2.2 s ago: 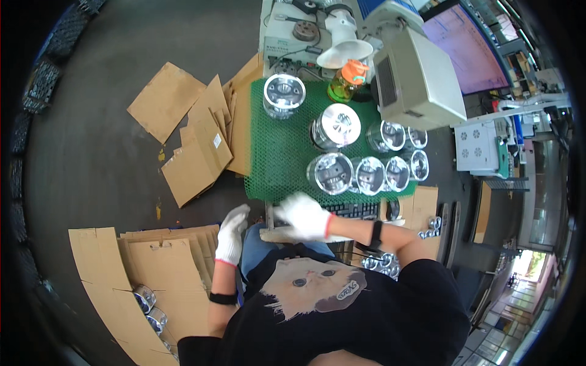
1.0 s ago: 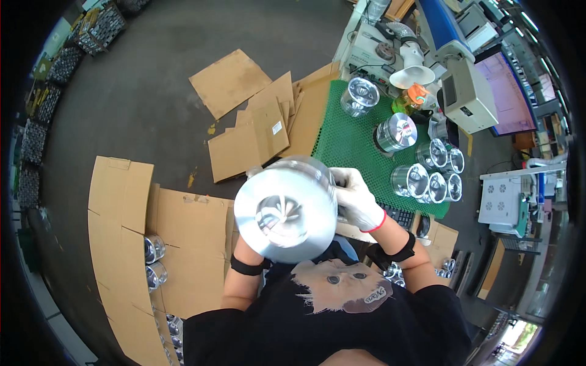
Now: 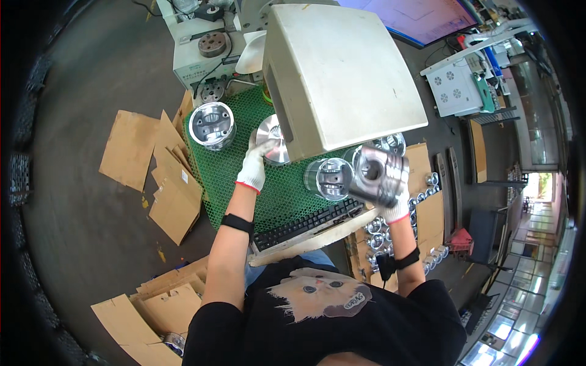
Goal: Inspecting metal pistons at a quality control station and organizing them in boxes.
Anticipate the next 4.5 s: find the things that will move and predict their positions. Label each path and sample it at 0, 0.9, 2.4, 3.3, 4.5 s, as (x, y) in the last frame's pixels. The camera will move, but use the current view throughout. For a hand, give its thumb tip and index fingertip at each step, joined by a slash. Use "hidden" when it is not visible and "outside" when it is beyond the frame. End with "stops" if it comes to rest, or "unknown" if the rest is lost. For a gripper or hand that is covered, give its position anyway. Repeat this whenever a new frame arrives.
shiny metal piston: (274, 140) (226, 287) (248, 284) (227, 159) (220, 171)
shiny metal piston: (376, 176) (286, 131) (283, 137) stops
shiny metal piston: (329, 178) (329, 178) (329, 178) (329, 178) (313, 221)
left hand: (275, 141)/(263, 132) (226, 292)/(223, 280) (234, 296)/(234, 288) (231, 279)/(234, 269) (204, 286)/(208, 276)
right hand: (379, 175)/(376, 166) (287, 122)/(289, 116) (296, 244)/(286, 240) (227, 170)/(225, 162) (300, 229)/(304, 223)

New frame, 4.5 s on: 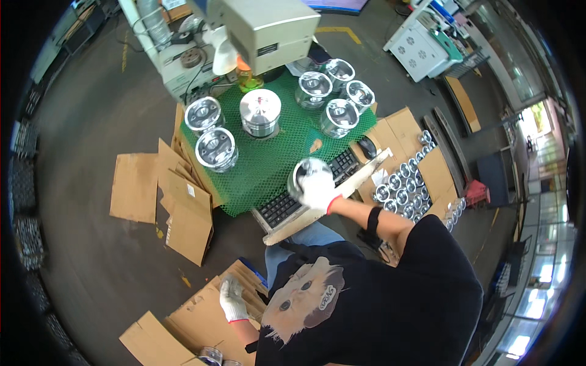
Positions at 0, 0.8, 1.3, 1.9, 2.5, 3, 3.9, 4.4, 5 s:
shiny metal piston: (260, 113) (260, 113) (259, 128) (258, 230) (239, 264) (217, 259) (283, 242) (263, 196) (235, 188)
shiny metal piston: (309, 180) (241, 195) (349, 193) (276, 125) (262, 116) stops
left hand: (225, 280)/(227, 272) (245, 226)/(226, 203) (243, 131)/(236, 128) (255, 240)/(237, 223) (241, 276)/(236, 264) (223, 272)/(219, 268) (277, 254)/(276, 243) (256, 221)/(272, 219) (228, 206)/(247, 194)
right hand: (301, 192)/(302, 187) (264, 215)/(244, 209) (361, 180)/(354, 181) (281, 110)/(280, 106) (261, 105)/(269, 97) (249, 125)/(240, 98) (284, 204)/(271, 223) (271, 216)/(268, 202) (251, 216)/(235, 206)

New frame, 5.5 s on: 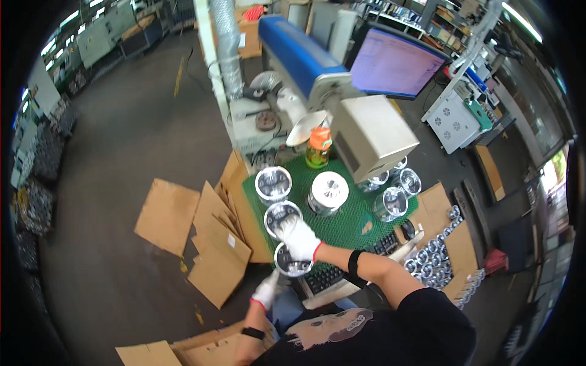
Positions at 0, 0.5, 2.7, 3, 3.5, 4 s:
shiny metal piston: (273, 185) (272, 183) (425, 328) (426, 329) (424, 326) (433, 327)
shiny metal piston: (282, 221) (338, 280) (442, 337) (438, 346) (439, 353) (443, 354)
shiny metal piston: (293, 259) (349, 314) (442, 342) (438, 350) (441, 355) (445, 355)
left hand: (276, 269)/(286, 277) (284, 201)/(274, 181) (423, 337)/(426, 332) (422, 336)/(424, 334) (419, 334)/(422, 332) (435, 319)/(438, 316)
right hand: (286, 244)/(281, 231) (342, 301)/(332, 288) (429, 347)/(433, 342) (427, 357)/(430, 352) (427, 363)/(431, 357) (430, 363)/(435, 357)

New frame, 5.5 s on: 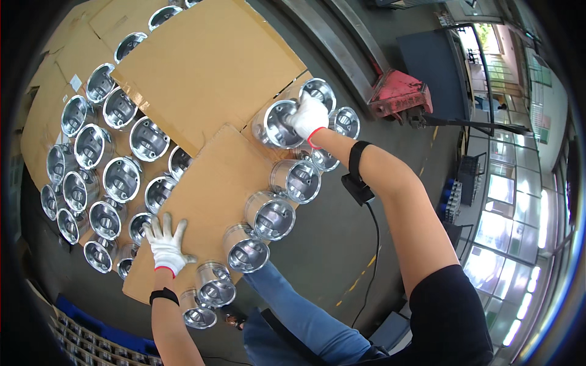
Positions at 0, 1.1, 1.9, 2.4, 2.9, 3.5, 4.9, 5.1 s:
shiny metal piston: (315, 96) (310, 116) (310, 116) (310, 116) (310, 116) hidden hidden hidden
shiny metal piston: (279, 124) (291, 127) (317, 157) hidden hidden hidden hidden hidden
left hand: (194, 262)/(180, 221) (194, 262)/(178, 220) (224, 341)/(206, 334) outside outside/(174, 360) unknown
right hand: (286, 114)/(297, 102) (273, 145)/(281, 132) (341, 307)/(343, 300) (269, 327)/(268, 315) (200, 337)/(198, 325) (66, 336)/(63, 322) unknown

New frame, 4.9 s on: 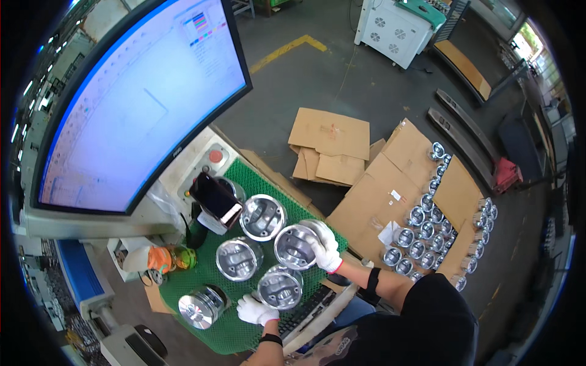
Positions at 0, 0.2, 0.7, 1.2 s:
shiny metal piston: (280, 287) (280, 287) (286, 274) (279, 283)
shiny metal piston: (299, 245) (299, 242) (288, 269) (288, 269)
left hand: (252, 295)/(251, 300) (256, 286)/(252, 293) (268, 315)/(264, 312) (244, 360)/(241, 357)
right hand: (307, 237)/(304, 224) (313, 230)/(310, 217) (294, 290)/(284, 281) (261, 275)/(264, 257)

